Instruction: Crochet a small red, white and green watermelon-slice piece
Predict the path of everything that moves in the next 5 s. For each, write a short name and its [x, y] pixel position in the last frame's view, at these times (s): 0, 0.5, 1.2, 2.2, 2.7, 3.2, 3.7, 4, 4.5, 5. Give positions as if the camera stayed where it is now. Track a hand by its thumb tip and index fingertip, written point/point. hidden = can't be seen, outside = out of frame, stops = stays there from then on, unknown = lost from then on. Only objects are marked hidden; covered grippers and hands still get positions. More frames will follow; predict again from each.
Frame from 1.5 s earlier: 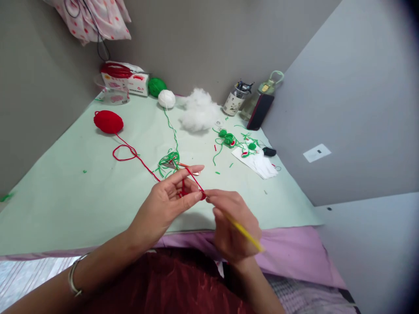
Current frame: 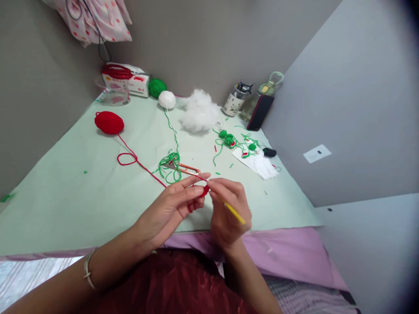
yellow-handled crochet hook: [234, 213] [236, 216] [242, 217] [239, 207] [232, 214] [240, 188] [244, 202] [260, 199] stops
left hand: [205, 186]/[208, 175] [209, 191]/[205, 167] [204, 185]/[207, 173] [208, 187]/[204, 165] [205, 186]/[201, 162] [207, 187]/[207, 168] [209, 188]/[209, 171] [203, 185]/[203, 168] [204, 186]/[205, 171] [206, 190]/[206, 171]
right hand: [213, 194]/[206, 187] [213, 193]/[206, 187] [216, 198]/[208, 189] [214, 193]/[207, 187] [211, 192]/[204, 185] [222, 184]/[215, 182] [220, 190]/[213, 185] [239, 190]/[228, 187] [233, 193]/[223, 191] [234, 194]/[224, 193]

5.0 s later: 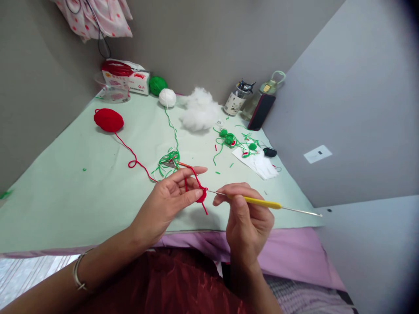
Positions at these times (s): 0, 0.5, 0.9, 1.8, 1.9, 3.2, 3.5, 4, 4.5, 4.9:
yellow-handled crochet hook: [261, 202] [258, 202] [247, 198] [241, 222] [249, 207] [239, 230] [247, 204] [255, 197] [255, 192] [245, 191]
small red crochet piece: [202, 195] [203, 196] [207, 200] [205, 198] [203, 194] [204, 198] [207, 195] [201, 188] [199, 186] [209, 191]
left hand: [206, 189]/[207, 171] [208, 191]/[209, 172] [211, 194]/[198, 160] [210, 191]/[201, 166] [207, 187]/[202, 167] [206, 188]/[209, 174] [211, 195]/[211, 173] [205, 183]/[207, 170] [204, 182]/[206, 171] [212, 196]/[208, 166]
right hand: [235, 194]/[225, 193] [234, 194]/[224, 193] [226, 192]/[219, 193] [217, 198]/[210, 192] [225, 195]/[216, 189] [216, 203]/[207, 195] [224, 192]/[214, 190] [235, 190]/[224, 189] [234, 187]/[224, 186] [225, 185]/[220, 184]

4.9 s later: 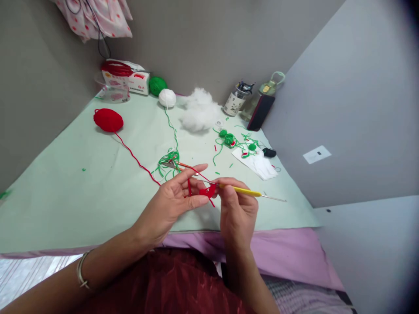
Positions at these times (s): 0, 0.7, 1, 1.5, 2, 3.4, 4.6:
yellow-handled crochet hook: [245, 191] [248, 191] [256, 202] [261, 208] [256, 215] [254, 200] [256, 190]
small red crochet piece: [209, 191] [206, 191] [205, 192] [206, 195] [204, 196] [200, 196] [202, 200]
left hand: [212, 196]/[208, 166] [205, 187]/[206, 171] [204, 187]/[206, 171] [206, 191]/[208, 174] [203, 193]/[208, 176] [205, 190]/[206, 170] [212, 203]/[217, 173]
right hand: [225, 185]/[219, 184] [232, 186]/[222, 187] [231, 194]/[221, 192] [236, 198]/[226, 195] [226, 203]/[214, 199] [232, 194]/[224, 194] [242, 187]/[232, 192]

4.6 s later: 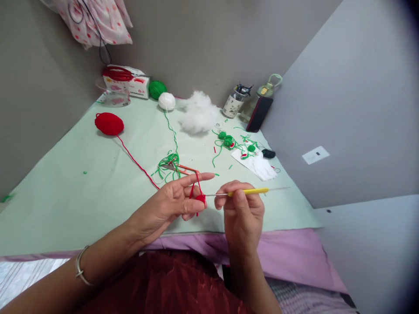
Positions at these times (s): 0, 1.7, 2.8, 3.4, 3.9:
yellow-handled crochet hook: [252, 191] [194, 171] [182, 182] [176, 182] [173, 182]
small red crochet piece: [200, 201] [184, 161] [186, 163] [184, 167] [182, 164]
left hand: [210, 204]/[215, 175] [196, 152]/[187, 158] [192, 161]/[186, 162] [189, 160]/[189, 166] [190, 160]/[180, 162]
right hand: [239, 188]/[229, 192] [198, 157]/[204, 170] [195, 154]/[195, 166] [192, 157]/[190, 164] [188, 163]/[182, 165]

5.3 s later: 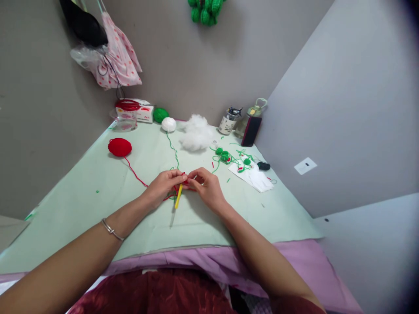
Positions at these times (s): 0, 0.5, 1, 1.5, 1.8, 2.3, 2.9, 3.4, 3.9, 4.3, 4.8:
yellow-handled crochet hook: [178, 196] [175, 196] [177, 194] [178, 194] [172, 192] [169, 186] [176, 185] [181, 192] [191, 197] [225, 186] [225, 203]
small red crochet piece: [184, 181] [185, 178] [184, 178] [182, 177] [179, 176] [172, 168] [175, 170] [180, 174] [182, 173] [197, 184] [198, 193]
orange thread snips: [189, 187] [189, 187] [189, 187] [189, 187] [189, 187] [193, 172] [203, 171] [195, 173] [213, 172] stops
left hand: [191, 176]/[185, 181] [190, 175]/[183, 180] [188, 178]/[186, 177] [189, 175]/[182, 173] [183, 173]/[179, 168] [176, 169]/[173, 163] [176, 168]/[175, 163] [182, 173]/[181, 168] [186, 174]/[184, 168] [200, 184]/[201, 181] [206, 197]/[203, 177]
right hand: [188, 180]/[188, 181] [191, 176]/[190, 180] [191, 178]/[193, 181] [191, 180]/[193, 183] [194, 177]/[194, 179] [203, 172]/[196, 175] [205, 173]/[206, 177] [195, 172]/[197, 180] [187, 186]/[175, 181] [216, 184]/[203, 181] [203, 196]/[201, 194]

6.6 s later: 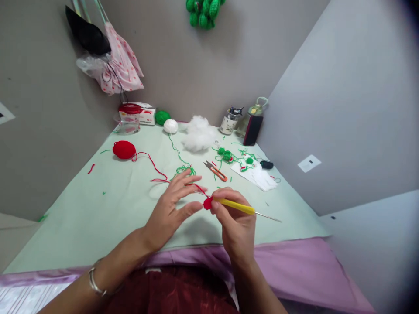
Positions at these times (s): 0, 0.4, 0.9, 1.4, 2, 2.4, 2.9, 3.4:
yellow-handled crochet hook: [237, 206] [228, 202] [220, 199] [240, 208] [234, 212] [228, 210] [221, 204] [226, 199]
small red crochet piece: [208, 203] [201, 202] [199, 203] [221, 217] [214, 224] [208, 224] [197, 217] [206, 215]
white yarn strand: hidden hidden hidden hidden [134, 143] [175, 181] [191, 198] [198, 204]
left hand: [204, 199]/[205, 194] [209, 204]/[202, 179] [205, 203]/[197, 180] [135, 170]/[126, 173] [128, 129]/[134, 138] [173, 172]/[170, 176] [192, 203]/[190, 207] [185, 194]/[190, 182]
right hand: [210, 201]/[213, 199] [205, 200]/[208, 199] [201, 201]/[204, 198] [223, 215]/[228, 214] [215, 222]/[220, 221] [210, 219]/[211, 219] [197, 210]/[197, 194] [206, 205]/[207, 207]

